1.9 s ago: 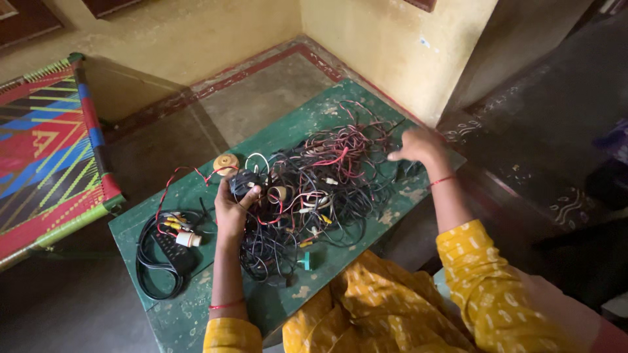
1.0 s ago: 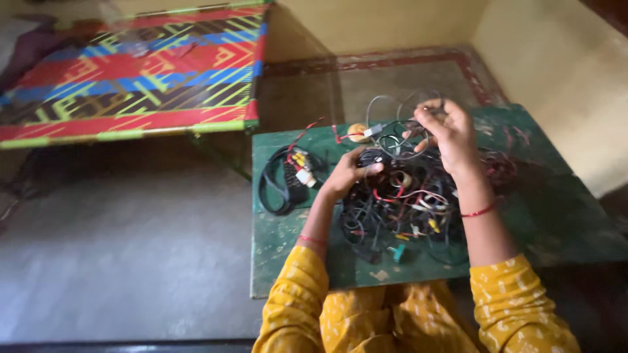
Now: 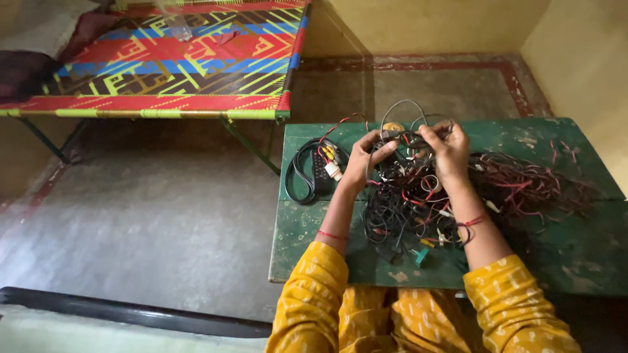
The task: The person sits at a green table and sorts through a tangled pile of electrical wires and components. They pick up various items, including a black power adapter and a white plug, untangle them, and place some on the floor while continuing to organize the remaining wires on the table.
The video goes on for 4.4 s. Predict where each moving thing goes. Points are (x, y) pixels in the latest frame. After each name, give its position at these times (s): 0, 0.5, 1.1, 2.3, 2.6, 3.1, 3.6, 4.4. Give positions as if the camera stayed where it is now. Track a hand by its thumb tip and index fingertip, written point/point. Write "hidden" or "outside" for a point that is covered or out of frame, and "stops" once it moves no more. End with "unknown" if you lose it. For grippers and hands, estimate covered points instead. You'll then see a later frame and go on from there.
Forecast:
thin grey and black cable: (407, 127) (421, 126) (442, 119) (424, 116) (428, 129) (417, 143) (413, 117) (416, 123)
black power adapter: (378, 159) (378, 159) (375, 177) hidden hidden (373, 175) stops
left hand: (391, 145)/(394, 138) (378, 135)/(385, 133) (368, 193)/(379, 155) (403, 146)/(405, 139) (386, 135)/(386, 131) (401, 149)/(410, 145) (384, 142)/(385, 111) (401, 145)/(377, 104)
right hand: (426, 129)/(434, 130) (451, 140)/(452, 119) (466, 133)/(463, 110) (452, 123)/(451, 120) (468, 118)/(463, 120) (419, 134)/(421, 131) (438, 133)/(436, 133) (483, 112)/(471, 121)

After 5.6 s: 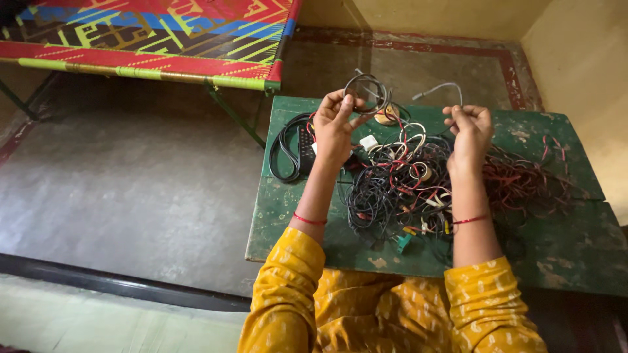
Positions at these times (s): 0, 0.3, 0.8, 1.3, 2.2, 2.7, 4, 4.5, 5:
thin grey and black cable: (378, 96) (375, 98) (349, 108) (429, 103) (401, 109) (431, 113) (380, 89) (406, 106) (401, 123)
round black bulb holder with white collar: (420, 172) (420, 172) (420, 172) (420, 172) (420, 172) (420, 172) (430, 170) (488, 128) (493, 101)
left hand: (347, 99)/(350, 94) (337, 97)/(343, 95) (301, 91)/(301, 78) (365, 107)/(372, 96) (381, 116)/(375, 88) (381, 124)/(378, 118) (350, 99)/(364, 109) (393, 120)/(401, 136) (433, 157)/(430, 119)
right hand: (459, 107)/(465, 107) (497, 112)/(516, 104) (570, 125)/(602, 124) (517, 106)/(533, 96) (419, 119)/(421, 116) (480, 119)/(480, 114) (423, 182)/(422, 159) (510, 119)/(503, 115) (514, 88)/(494, 78)

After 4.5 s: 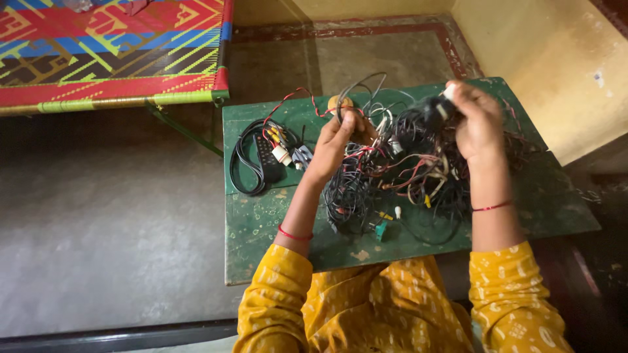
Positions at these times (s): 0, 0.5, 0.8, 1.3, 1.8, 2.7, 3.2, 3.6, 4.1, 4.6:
tangled pile of wires: (412, 172) (412, 172) (412, 172) (412, 172) (412, 172) (412, 172) (412, 172) (405, 165) (399, 168) (403, 170)
thin grey and black cable: (358, 98) (357, 116) (356, 128) (364, 122) (346, 131) (339, 123) (360, 114) (384, 105) stops
round black bulb holder with white collar: (440, 106) (436, 82) (403, 117) (399, 137) (392, 128) (435, 95) (376, 125) (313, 102) (295, 101) (362, 132)
left hand: (348, 115)/(359, 129) (394, 144)/(384, 108) (392, 148)/(385, 116) (391, 144)/(386, 118) (369, 120)/(370, 119) (330, 133)/(329, 120) (387, 158)/(377, 100) (322, 110)/(304, 82) (292, 100)/(280, 81) (367, 148)/(358, 111)
right hand: (458, 93)/(452, 90) (454, 65)/(434, 58) (408, 105)/(398, 93) (396, 114)/(401, 114) (394, 130)/(396, 116) (464, 71)/(447, 78) (387, 115)/(381, 108) (369, 154)/(373, 131) (443, 150)/(449, 129) (462, 157)/(467, 144)

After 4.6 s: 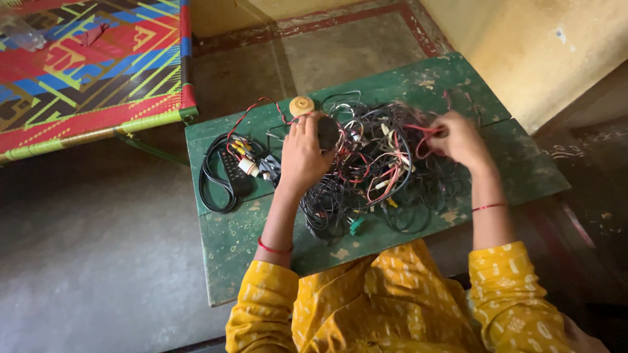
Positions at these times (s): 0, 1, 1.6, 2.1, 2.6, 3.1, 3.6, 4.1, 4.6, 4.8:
round black bulb holder with white collar: (324, 132) (283, 117) (274, 117) (321, 142) (344, 162) (286, 142) (311, 127) (317, 135) hidden hidden
red-black twisted wire with white socket and plug: (263, 101) (263, 101) (263, 101) (263, 101) (263, 101) (263, 101) (263, 101) (268, 102) (284, 60) (281, 57)
left hand: (334, 147)/(317, 112) (298, 117)/(274, 97) (286, 117)/(268, 94) (328, 146)/(331, 118) (360, 159)/(356, 149) (279, 130)/(272, 127) (323, 128)/(313, 122) (328, 140)/(318, 134) (342, 125)/(320, 125) (300, 116)/(277, 114)
right hand: (433, 140)/(436, 126) (430, 115)/(419, 94) (405, 91)/(403, 84) (424, 78)/(424, 73) (391, 107)/(392, 97) (386, 131)/(389, 108) (366, 99)/(366, 93) (314, 115)/(321, 109) (337, 6)/(334, 9) outside

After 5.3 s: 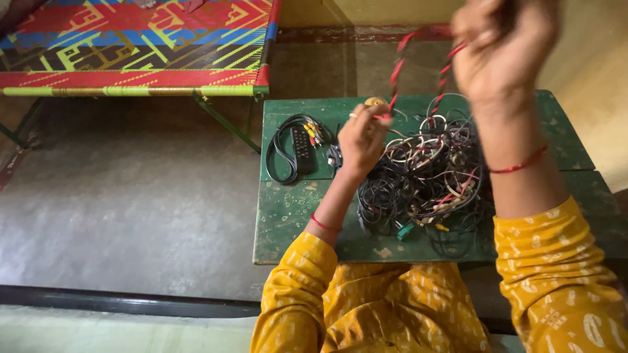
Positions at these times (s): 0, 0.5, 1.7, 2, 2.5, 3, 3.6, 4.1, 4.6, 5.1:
thin grey and black cable: hidden hidden (376, 134) (388, 129) (405, 115) stops
red-black twisted wire with white socket and plug: (417, 39) (342, 116) (377, 70) (288, 32) (339, 38) (308, 112) (338, 193) (183, 299) outside outside
left hand: (387, 122)/(381, 112) (371, 105)/(387, 107) (305, 10)/(344, 5) outside outside (344, 118)/(314, 116) (348, 167)/(334, 146) (242, 240)/(203, 236) outside outside
right hand: outside/(507, 22) (404, 75)/(398, 72) (374, 121)/(371, 112) (386, 128)/(390, 115) (367, 156)/(371, 112) (362, 144)/(364, 142) (364, 129)/(348, 134) (238, 206)/(224, 226) outside/(152, 338) outside

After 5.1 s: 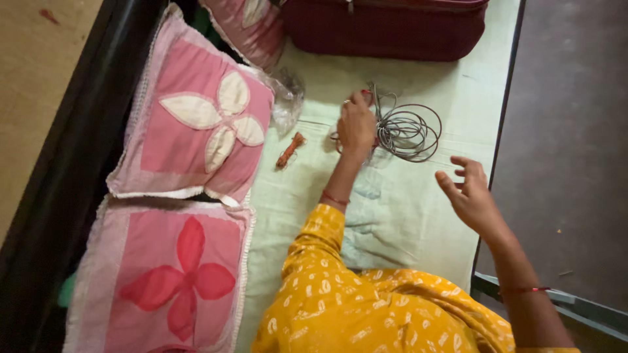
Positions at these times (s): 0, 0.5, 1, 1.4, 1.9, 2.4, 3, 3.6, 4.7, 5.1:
red-black twisted wire with white socket and plug: (363, 101) (343, 118) (379, 138) hidden hidden hidden hidden hidden hidden hidden
left hand: (363, 106)/(358, 99) (350, 116)/(335, 109) outside outside outside outside outside outside outside outside
right hand: (438, 175)/(454, 160) (463, 179)/(476, 165) (620, 246)/outside outside outside outside outside outside outside outside

